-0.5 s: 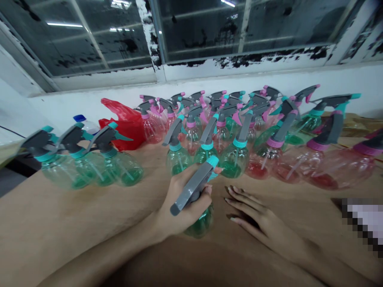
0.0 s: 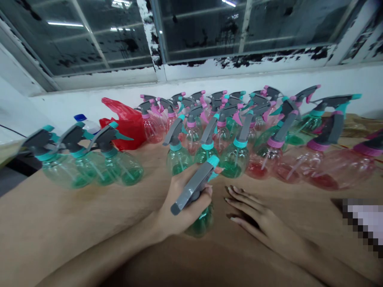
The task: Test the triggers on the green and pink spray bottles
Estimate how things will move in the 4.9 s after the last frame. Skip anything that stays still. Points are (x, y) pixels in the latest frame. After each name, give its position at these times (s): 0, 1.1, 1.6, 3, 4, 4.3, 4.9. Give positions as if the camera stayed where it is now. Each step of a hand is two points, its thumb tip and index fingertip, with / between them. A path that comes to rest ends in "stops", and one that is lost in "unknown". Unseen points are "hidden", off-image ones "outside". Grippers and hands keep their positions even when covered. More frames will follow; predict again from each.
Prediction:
left hand: (210, 188)/(221, 175) (206, 189)/(215, 187) (208, 190)/(221, 177) (210, 188)/(217, 185) (206, 189)/(213, 186) (207, 187)/(218, 181) (203, 188)/(215, 176)

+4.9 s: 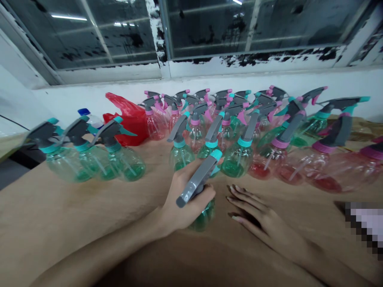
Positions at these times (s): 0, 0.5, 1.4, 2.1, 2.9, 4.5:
green spray bottle with grey and teal trigger: (200, 196) (200, 196) (200, 196) (200, 195) (193, 202) (150, 155)
left hand: (208, 186)/(220, 174) (211, 186)/(224, 169) (208, 184)/(214, 184) (208, 181)/(210, 188) (200, 206)/(197, 190) (152, 154)/(149, 145)
right hand: (239, 219)/(228, 200) (238, 219)/(228, 200) (239, 219)/(228, 199) (238, 219)/(228, 200) (237, 219)/(227, 201) (167, 147)/(175, 140)

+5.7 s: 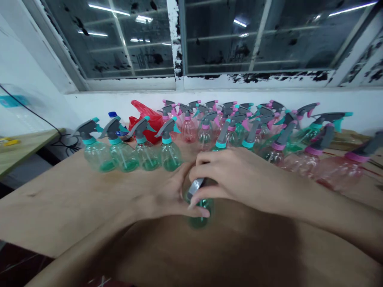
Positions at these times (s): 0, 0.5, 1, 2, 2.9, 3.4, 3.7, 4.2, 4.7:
green spray bottle with grey and teal trigger: (199, 199) (223, 211) (219, 196) (216, 179) (216, 178) (216, 179) (216, 179) (215, 179) (214, 175)
right hand: (192, 199)/(196, 190) (224, 226)/(219, 174) (258, 194)/(265, 152) (243, 210)/(238, 186) stops

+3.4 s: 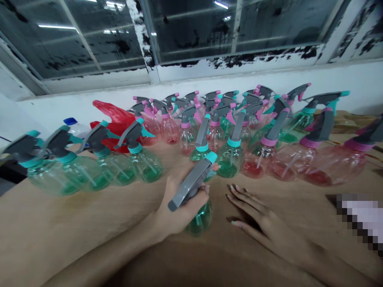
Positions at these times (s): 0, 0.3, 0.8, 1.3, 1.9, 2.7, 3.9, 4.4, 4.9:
left hand: (205, 187)/(213, 179) (205, 191)/(216, 169) (204, 189)/(216, 174) (202, 185)/(214, 167) (204, 182)/(213, 162) (205, 182)/(212, 165) (200, 182)/(204, 182) (201, 182)/(207, 176) (201, 183)/(212, 169)

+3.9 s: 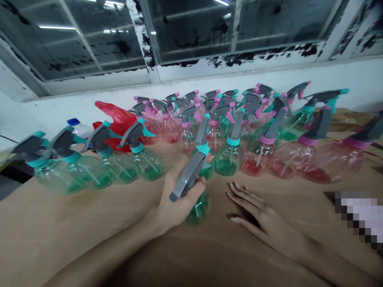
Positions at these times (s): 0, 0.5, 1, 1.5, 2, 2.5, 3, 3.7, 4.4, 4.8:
left hand: (200, 179)/(204, 179) (201, 180)/(206, 174) (201, 181)/(212, 167) (201, 181)/(211, 173) (204, 181)/(212, 165) (203, 182)/(212, 163) (202, 183)/(214, 164) (202, 179)/(209, 169) (208, 178)/(210, 170) (207, 191)/(198, 165)

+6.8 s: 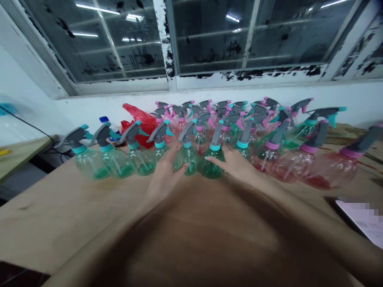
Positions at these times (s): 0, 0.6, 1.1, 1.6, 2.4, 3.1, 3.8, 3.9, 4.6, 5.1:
green spray bottle with grey and teal trigger: (214, 153) (220, 186) (227, 224) (205, 191) (207, 176) stops
left hand: (188, 163)/(182, 144) (211, 201)/(202, 173) (240, 221)/(235, 184) (210, 186)/(220, 173) (211, 177)/(214, 174) (212, 175)/(220, 164) (212, 175)/(220, 164) (212, 175)/(220, 164) (212, 175)/(216, 171) (211, 175)/(217, 170)
right hand: (208, 157)/(216, 145) (215, 193)/(220, 172) (207, 261)/(214, 213) (228, 236)/(223, 194) (240, 211)/(232, 190) (241, 210)/(233, 190) unknown

